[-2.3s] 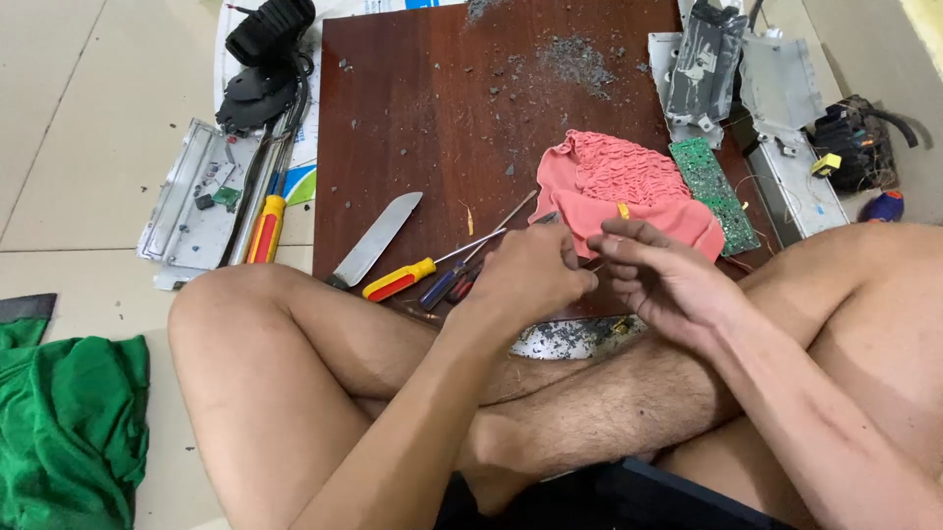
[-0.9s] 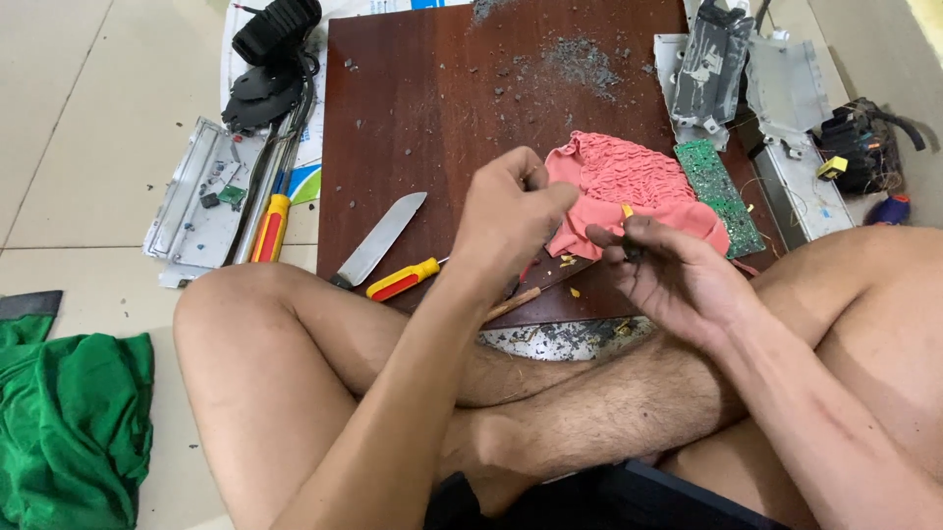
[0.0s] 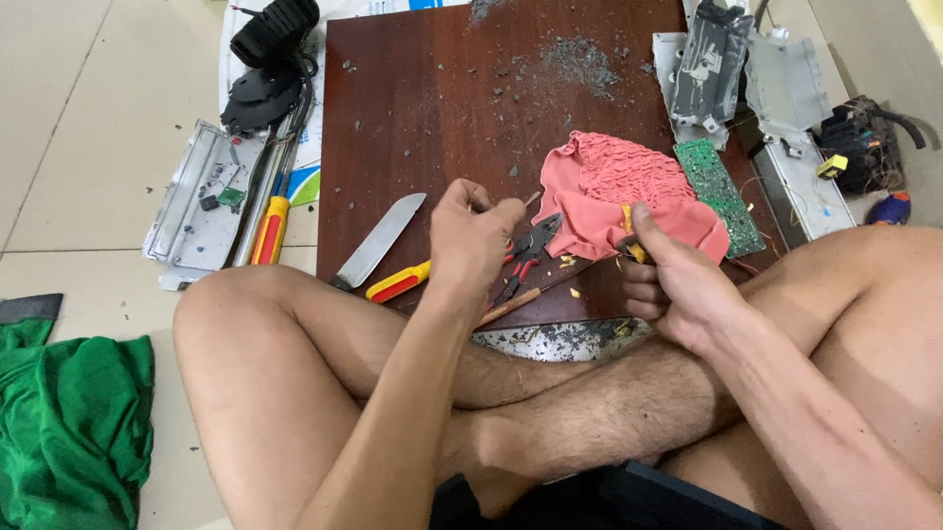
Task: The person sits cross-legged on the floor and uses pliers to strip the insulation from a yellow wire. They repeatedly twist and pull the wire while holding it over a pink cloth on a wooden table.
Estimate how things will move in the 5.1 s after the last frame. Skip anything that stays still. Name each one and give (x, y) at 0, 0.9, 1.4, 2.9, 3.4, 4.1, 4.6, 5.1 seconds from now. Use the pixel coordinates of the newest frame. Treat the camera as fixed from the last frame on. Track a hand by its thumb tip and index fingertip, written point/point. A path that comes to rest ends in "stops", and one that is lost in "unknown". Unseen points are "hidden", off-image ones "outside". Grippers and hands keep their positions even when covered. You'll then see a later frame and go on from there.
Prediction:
small black and yellow transformer coil: (634, 247) (609, 241) (607, 251) (597, 233) (587, 246) (556, 218) (586, 227) (610, 218)
left hand: (514, 214)/(496, 214) (599, 253)/(565, 242) (594, 256)/(588, 258) (594, 249)/(608, 221) (587, 262)/(592, 240) (554, 211)/(550, 219) (592, 216)/(583, 227) (616, 210)/(615, 220)
right hand: (637, 203)/(630, 249) (623, 226)/(619, 245) (612, 230)/(619, 252) (646, 218)/(626, 212) (605, 260)/(603, 244) (623, 241)/(623, 235) (673, 181)/(674, 188) (852, 120)/(861, 106)

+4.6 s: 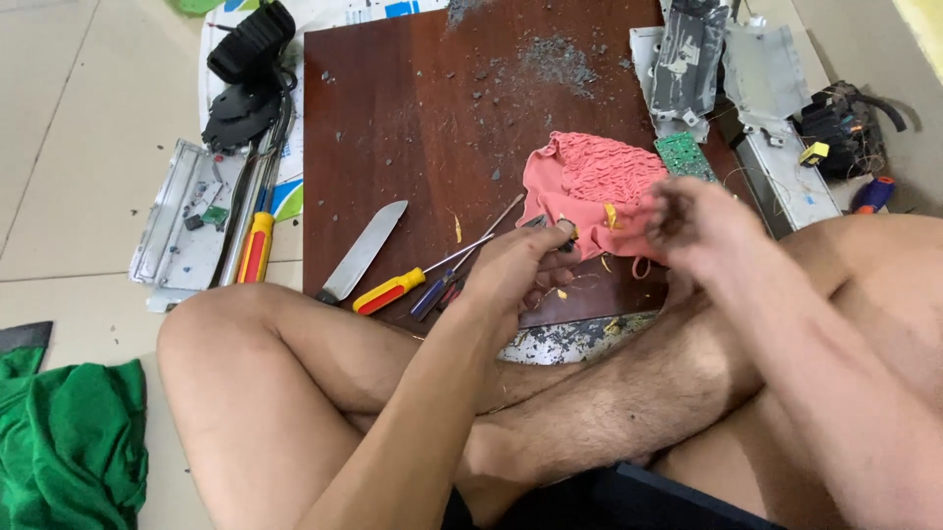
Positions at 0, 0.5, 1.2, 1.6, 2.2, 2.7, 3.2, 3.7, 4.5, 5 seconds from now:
small black and yellow transformer coil: (566, 236) (589, 226) (569, 223) (570, 231) (576, 240) (582, 245) (597, 238) (596, 217) (604, 218) (596, 219)
left hand: (570, 226)/(563, 236) (593, 218)/(594, 228) (578, 223)/(579, 225) (578, 249)/(564, 226) (577, 239)/(575, 246) (580, 234)/(581, 245) (597, 218)/(592, 239) (627, 231)/(601, 213) (601, 225)/(587, 206) (576, 203)/(590, 209)
right hand: (650, 185)/(652, 192) (831, 113)/(838, 99) (657, 168)/(652, 145) (594, 238)/(585, 213) (595, 241)/(596, 233) (592, 239)/(595, 241) (617, 230)/(607, 229) (612, 230)/(598, 204) (620, 224)/(613, 196) (620, 225)/(595, 194)

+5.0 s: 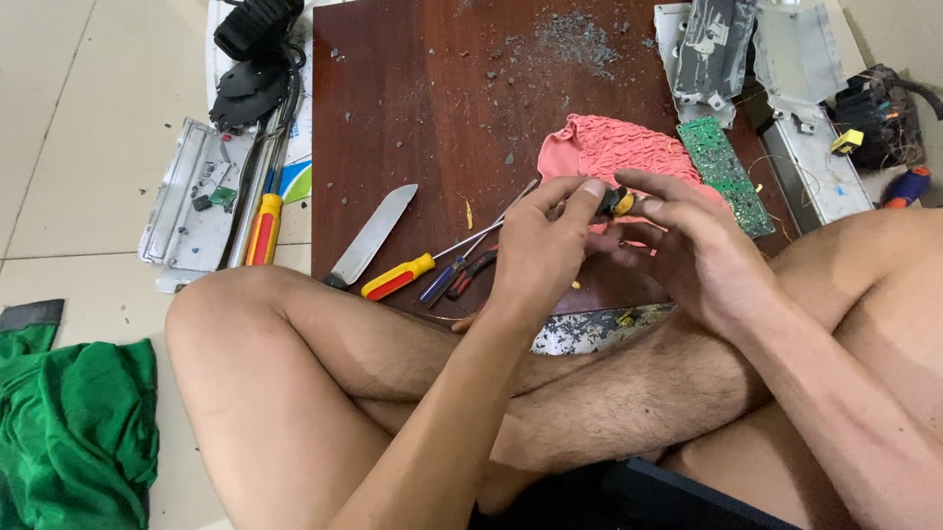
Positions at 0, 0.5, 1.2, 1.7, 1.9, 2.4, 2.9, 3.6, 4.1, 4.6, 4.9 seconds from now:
small black and yellow transformer coil: (617, 202) (617, 205) (624, 213) (623, 206) (625, 204) (636, 202) (613, 218) (603, 264) (577, 266) (575, 271) (575, 274)
wooden-handled knife: (463, 324) (463, 324) (463, 324) (463, 324) (463, 324) (463, 324) (463, 324) (539, 307) (522, 399) (553, 309) (554, 294)
left hand: (598, 185)/(612, 191) (587, 190)/(593, 182) (599, 209)/(611, 208) (585, 206)/(596, 206) (585, 208)/(596, 208) (545, 214)/(537, 187) (547, 306)/(540, 283) (546, 296)/(552, 318) (558, 317)/(569, 317) (562, 302)/(570, 323) (555, 286)/(567, 313)
right hand: (643, 209)/(617, 176) (620, 221)/(628, 187) (627, 232)/(638, 202) (642, 211)/(634, 191) (637, 213)/(639, 182) (639, 207)/(653, 186) (612, 220)/(619, 202) (609, 264)/(608, 245) (586, 275)/(580, 262) stops

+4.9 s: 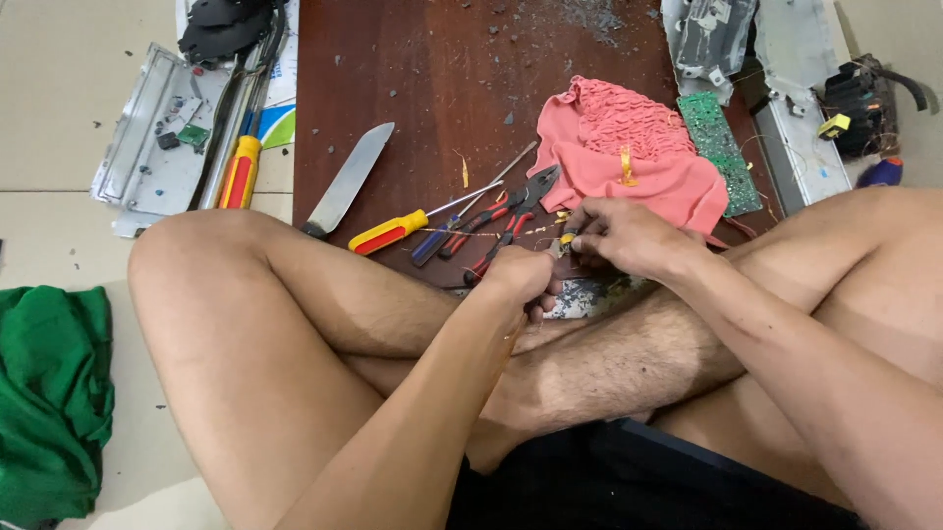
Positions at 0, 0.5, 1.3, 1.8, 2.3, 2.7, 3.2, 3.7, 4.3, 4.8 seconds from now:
small black and yellow transformer coil: (569, 240) (566, 241) (566, 243) (565, 239) (563, 236) (633, 193) (657, 197) (658, 207) (653, 210) (650, 207)
wooden-handled knife: (554, 253) (556, 257) (424, 352) (429, 294) (426, 323) (590, 199) (623, 208) (662, 220) (651, 225) (654, 221)
left hand: (549, 251)/(559, 279) (551, 255)/(561, 276) (541, 253)/(527, 268) (535, 243)/(519, 255) (545, 241)/(522, 260) (588, 202)/(598, 211) (638, 177)/(632, 153) (651, 234)/(652, 202) (638, 234)/(633, 203) (646, 230)/(643, 203)
right hand: (573, 244)/(569, 234) (571, 245)/(567, 233) (567, 246)/(567, 238) (564, 245)/(567, 233) (567, 247)/(574, 234) (644, 192)/(627, 197) (666, 165)/(651, 201) (671, 173)/(615, 200) (684, 181)/(636, 207) (671, 179)/(634, 203)

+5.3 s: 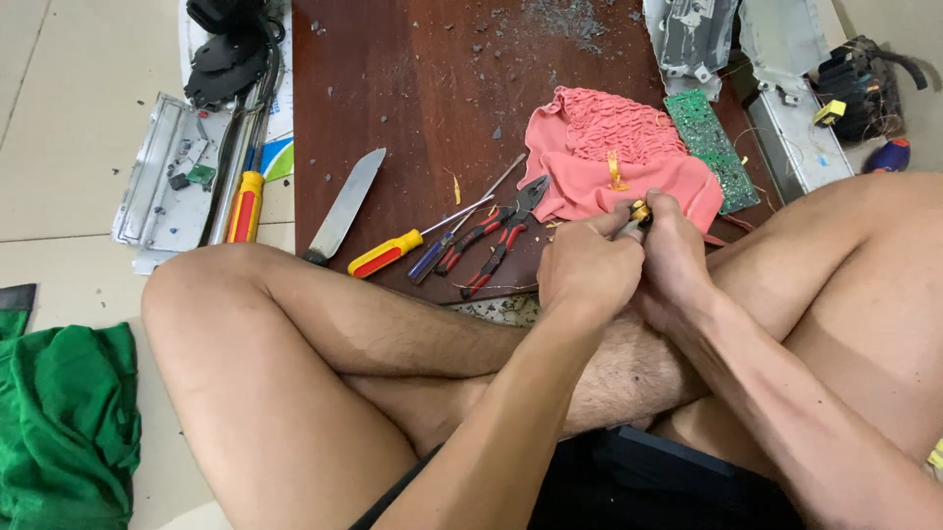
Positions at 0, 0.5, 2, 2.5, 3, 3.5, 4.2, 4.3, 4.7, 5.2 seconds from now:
left hand: (631, 232)/(627, 213) (635, 241)/(631, 215) (624, 230)/(607, 247) (628, 233)/(619, 248) (639, 214)/(622, 248) (631, 231)/(616, 248) (655, 212)/(627, 246) (655, 209)/(624, 246) (639, 221)/(627, 245) (651, 219)/(625, 246)
right hand: (644, 192)/(623, 207) (644, 192)/(623, 211) (652, 190)/(616, 214) (662, 194)/(628, 218) (647, 183)/(629, 214) (655, 195)/(637, 219) (658, 203)/(638, 221) (663, 202)/(635, 221) (650, 197)/(641, 219) (653, 199)/(640, 221)

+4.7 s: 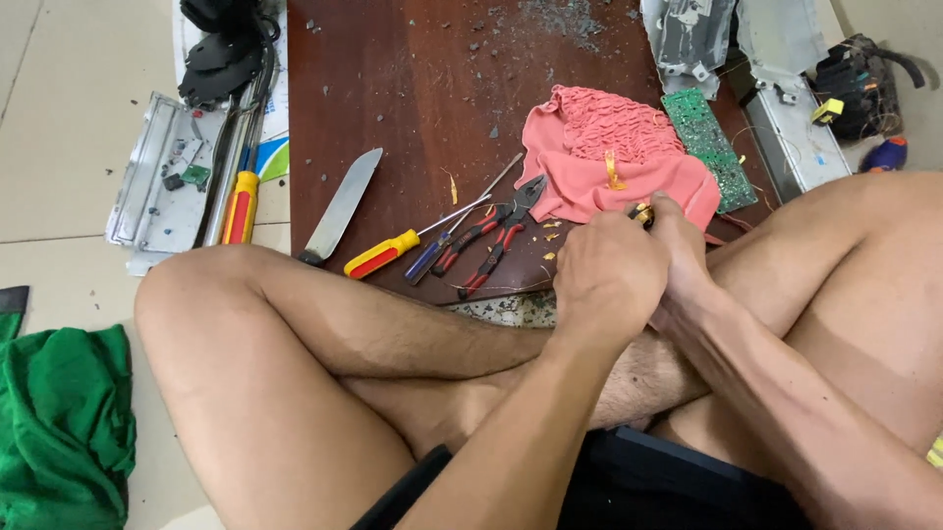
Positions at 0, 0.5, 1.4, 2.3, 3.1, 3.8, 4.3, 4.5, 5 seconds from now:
left hand: (638, 221)/(626, 245) (651, 219)/(624, 246) (638, 213)/(628, 247) (650, 214)/(626, 246) (637, 216)/(627, 248) (641, 220)/(629, 243) (655, 211)/(627, 242) stops

